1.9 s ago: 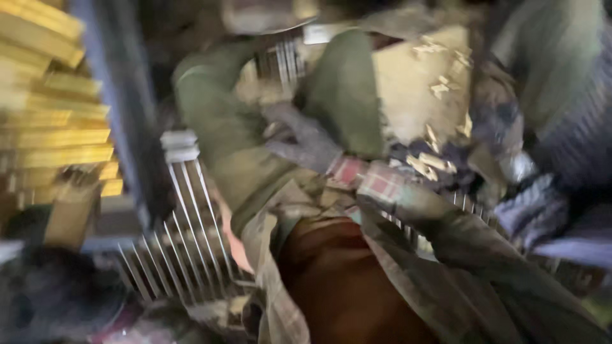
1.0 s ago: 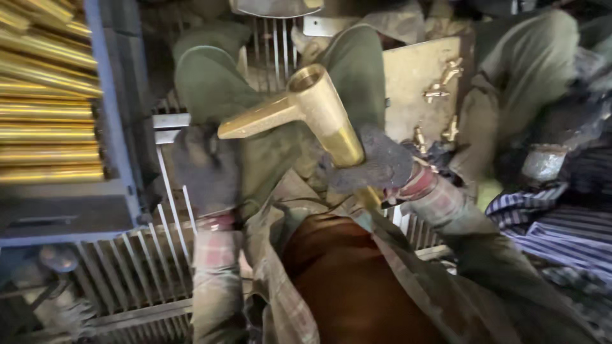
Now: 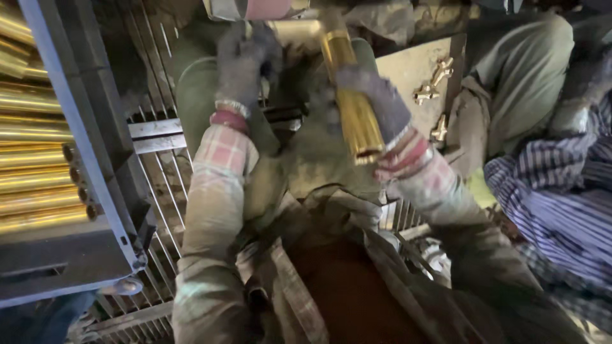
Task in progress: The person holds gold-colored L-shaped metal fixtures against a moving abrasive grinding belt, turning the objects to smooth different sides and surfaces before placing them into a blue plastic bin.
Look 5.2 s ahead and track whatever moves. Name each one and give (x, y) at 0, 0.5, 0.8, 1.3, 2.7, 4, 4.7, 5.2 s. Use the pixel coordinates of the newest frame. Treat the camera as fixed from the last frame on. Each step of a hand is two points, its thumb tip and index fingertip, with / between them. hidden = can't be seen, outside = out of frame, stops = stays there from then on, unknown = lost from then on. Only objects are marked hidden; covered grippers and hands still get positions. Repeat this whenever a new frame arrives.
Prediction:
gold L-shaped brass faucet fixture: (344, 72) (333, 65) (326, 60) (318, 49) (354, 137) (345, 71) (387, 159) (390, 172)
left hand: (264, 41)/(259, 28) (248, 32)/(246, 25) (237, 38)/(220, 23) (228, 29)/(231, 24) (243, 112)/(256, 83) (249, 35)/(260, 26) (280, 166)/(287, 109) (300, 174)/(295, 133)
right hand: (350, 79)/(333, 83) (327, 39)/(308, 50) (318, 34)/(297, 51) (309, 19)/(286, 33) (357, 186)/(338, 139) (363, 89)/(343, 79) (403, 205)/(375, 145) (398, 226)/(375, 154)

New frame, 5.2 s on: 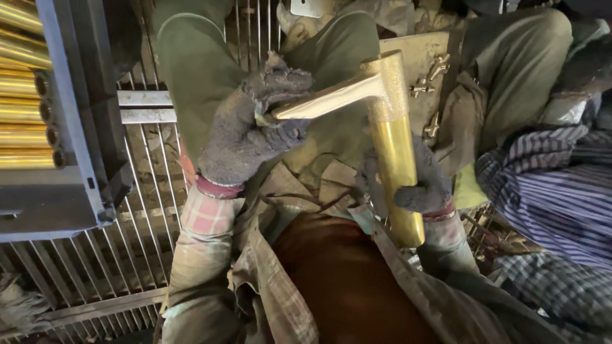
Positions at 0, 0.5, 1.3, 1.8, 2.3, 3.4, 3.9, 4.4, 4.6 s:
gold L-shaped brass faucet fixture: (393, 139) (375, 125) (348, 106) (340, 45) (321, 40) (328, 106) (341, 107) (334, 38) (322, 35)
left hand: (303, 130)/(301, 85) (254, 92)/(281, 85) (258, 87)/(254, 56) (253, 15)/(245, 4) (230, 20)/(217, 6) (223, 95)/(233, 83) (260, 75)/(251, 52) outside outside
right hand: (397, 199)/(377, 129) (369, 196)/(362, 129) (364, 146)/(333, 124) (358, 13)/(325, 18) (341, 30)/(315, 26) (336, 171)/(319, 95) (355, 152)/(327, 98) (348, 0)/(314, 13) outside/(314, 12)

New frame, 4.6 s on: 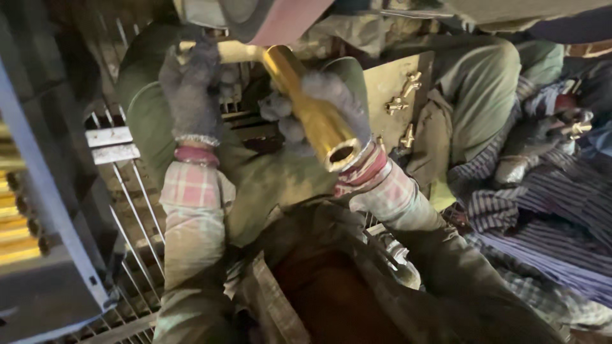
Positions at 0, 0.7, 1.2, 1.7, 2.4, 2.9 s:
gold L-shaped brass faucet fixture: (298, 94) (308, 93) (324, 177) (333, 200) (280, 154) (276, 72)
left hand: (209, 52)/(209, 44) (215, 58)/(205, 47) (201, 160)/(220, 146) (239, 210)/(224, 179) (265, 179)/(248, 148) (260, 106)/(252, 94)
right hand: (324, 68)/(288, 73) (322, 70)/(284, 79) (326, 231)/(314, 162) (340, 254)/(321, 188) (304, 165)/(301, 133) (288, 69)/(293, 58)

